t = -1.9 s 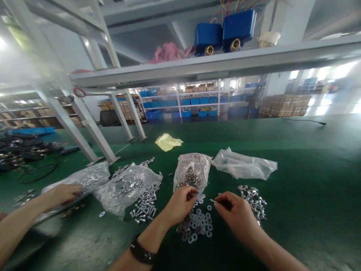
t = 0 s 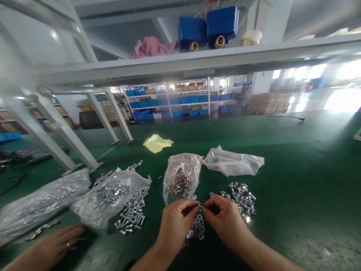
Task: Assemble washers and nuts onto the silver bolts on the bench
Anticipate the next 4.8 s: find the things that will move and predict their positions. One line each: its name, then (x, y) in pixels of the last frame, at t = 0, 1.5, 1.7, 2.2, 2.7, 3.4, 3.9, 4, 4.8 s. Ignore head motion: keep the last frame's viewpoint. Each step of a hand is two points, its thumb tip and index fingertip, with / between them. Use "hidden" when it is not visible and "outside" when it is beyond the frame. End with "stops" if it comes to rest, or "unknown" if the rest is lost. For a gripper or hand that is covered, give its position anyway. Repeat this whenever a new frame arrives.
silver bolt: (201, 207) (205, 198) (204, 199) (200, 206) (199, 209) (203, 208) (200, 210) (204, 211) (201, 214)
translucent plastic washer: (201, 207) (205, 198) (204, 199) (199, 206) (199, 209) (202, 208) hidden hidden hidden
small metal nut: hidden hidden hidden (193, 206) (195, 209) (198, 208) (198, 210) (200, 211) (198, 214)
left hand: (200, 209)/(199, 204) (182, 192)/(182, 191) (182, 187)/(181, 190) (196, 210)/(197, 207) (198, 213)/(202, 206) (199, 212)/(203, 211) (201, 213)/(203, 213) (200, 214)/(203, 214) (198, 217)/(203, 211)
right hand: (207, 209)/(206, 211) (211, 199)/(207, 206) (209, 201)/(206, 206) (202, 210)/(202, 207) (204, 214)/(203, 212) (207, 203)/(208, 220) (205, 207)/(207, 217) (206, 204)/(209, 220) (204, 207)/(210, 220)

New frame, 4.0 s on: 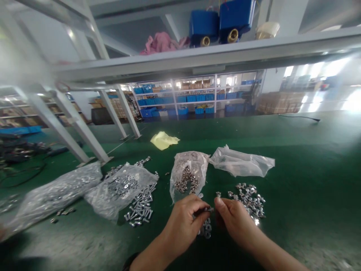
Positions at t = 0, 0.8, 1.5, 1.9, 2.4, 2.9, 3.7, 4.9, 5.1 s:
silver bolt: hidden hidden hidden (206, 207) (221, 191) (214, 203) (219, 193) (217, 197) (212, 202)
translucent plastic washer: hidden hidden hidden hidden hidden (212, 204) (219, 193) (217, 197) (212, 202)
left hand: (209, 212)/(212, 212) (207, 215)/(212, 209) (164, 186)/(163, 187) (207, 210)/(205, 205) (208, 208)/(210, 210) (211, 206)/(209, 206) (181, 184)/(182, 180) (189, 191)/(192, 190) (203, 204)/(203, 198)
right hand: (215, 202)/(218, 219) (213, 205)/(218, 219) (221, 198)/(227, 211) (214, 211)/(207, 208) (225, 192)/(222, 188) (219, 203)/(214, 200) (223, 193)/(219, 194) (221, 198)/(215, 195) (217, 203)/(212, 200)

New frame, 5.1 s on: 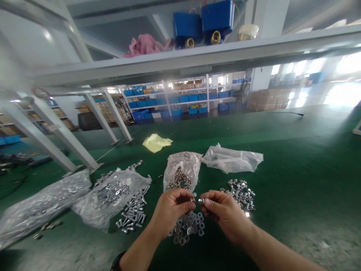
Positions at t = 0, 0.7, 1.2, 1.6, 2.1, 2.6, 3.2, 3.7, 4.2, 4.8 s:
silver bolt: (201, 201) (198, 205) (200, 207) (204, 207) (202, 207) (200, 207) (201, 208) (220, 188) hidden hidden
small metal nut: (193, 199) (195, 205) (197, 206) (201, 207) (199, 206) (197, 207) (198, 207) (219, 188) hidden hidden
left hand: (194, 203)/(194, 198) (199, 213)/(196, 205) (201, 214)/(197, 208) (201, 211)/(199, 207) (200, 212)/(199, 207) (200, 211)/(198, 207) (199, 212)/(197, 206) (162, 175)/(165, 172) unknown
right hand: (206, 202)/(202, 199) (204, 209)/(201, 205) (205, 204)/(206, 212) (206, 201)/(208, 216) (205, 203)/(206, 217) (204, 205)/(207, 217) (205, 202)/(207, 216) (222, 183)/(226, 201) (217, 190)/(226, 204) (204, 219)/(198, 221)

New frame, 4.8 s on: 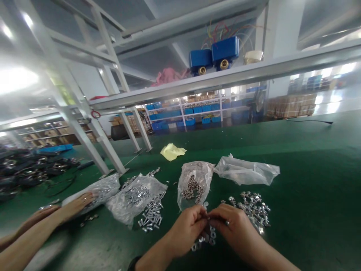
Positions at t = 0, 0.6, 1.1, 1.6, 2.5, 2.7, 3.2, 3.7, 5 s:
silver bolt: (208, 216) (222, 203) (220, 204) (216, 206) (214, 206) (218, 202) (218, 202) (218, 203) (215, 201)
translucent plastic washer: hidden hidden (207, 202) (212, 207) (214, 206) (218, 202) (218, 202) (218, 203) (214, 201)
left hand: (211, 224)/(212, 225) (207, 208)/(210, 206) (206, 206)/(206, 210) (212, 207)/(211, 206) (215, 210)/(216, 204) (201, 197)/(202, 189) (194, 191)/(194, 193) (195, 193)/(194, 194) (210, 204)/(212, 200)
right hand: (215, 223)/(209, 224) (226, 204)/(223, 202) (224, 207)/(221, 205) (218, 208)/(216, 205) (218, 203)/(216, 213) (222, 199)/(217, 206) (223, 199)/(218, 206) (222, 200)/(217, 206) (218, 204)/(216, 204)

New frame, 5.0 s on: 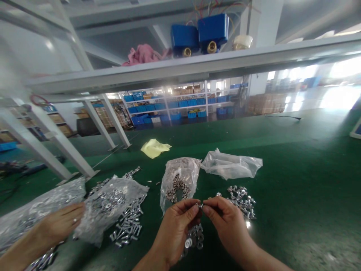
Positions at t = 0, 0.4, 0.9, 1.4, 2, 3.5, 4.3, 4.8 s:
left hand: (197, 209)/(199, 203) (202, 212)/(203, 205) (201, 212)/(201, 208) (203, 213)/(201, 208) (202, 212)/(201, 208) (151, 183)/(151, 180) (150, 181)/(151, 183) (199, 226)/(197, 213)
right hand: (206, 208)/(203, 207) (207, 205)/(210, 218) (206, 209)/(208, 215) (208, 204)/(211, 220) (208, 203)/(210, 219) (226, 199)/(229, 194) (213, 206)/(213, 209) (205, 225)/(194, 223)

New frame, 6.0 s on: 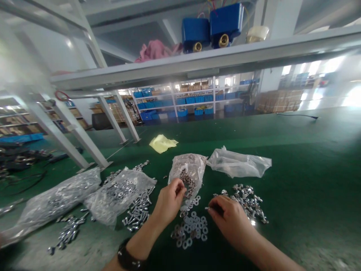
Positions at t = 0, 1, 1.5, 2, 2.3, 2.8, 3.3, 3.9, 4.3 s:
silver bolt: (208, 208) (208, 208) (208, 203) (207, 203) (207, 198) (205, 202) (204, 206) (209, 207) (206, 207)
translucent plastic washer: hidden hidden (204, 201) (206, 203) (209, 199) (206, 202) (205, 206) (210, 207) (206, 207)
small metal nut: hidden hidden hidden hidden hidden (200, 201) (201, 205) (206, 207) (203, 206)
left hand: (186, 190)/(186, 189) (197, 203)/(195, 201) (205, 202)/(204, 207) (207, 204)/(206, 201) (197, 197)/(201, 194) (204, 206)/(201, 194) (205, 210)/(201, 197) (208, 211)/(205, 199) (208, 214)/(205, 200)
right hand: (215, 209)/(212, 211) (214, 209)/(212, 210) (214, 206)/(212, 207) (210, 205)/(209, 204) (212, 202)/(209, 203) (211, 205)/(209, 205) (210, 207)/(210, 211) (213, 202)/(213, 216) (210, 204)/(213, 215)

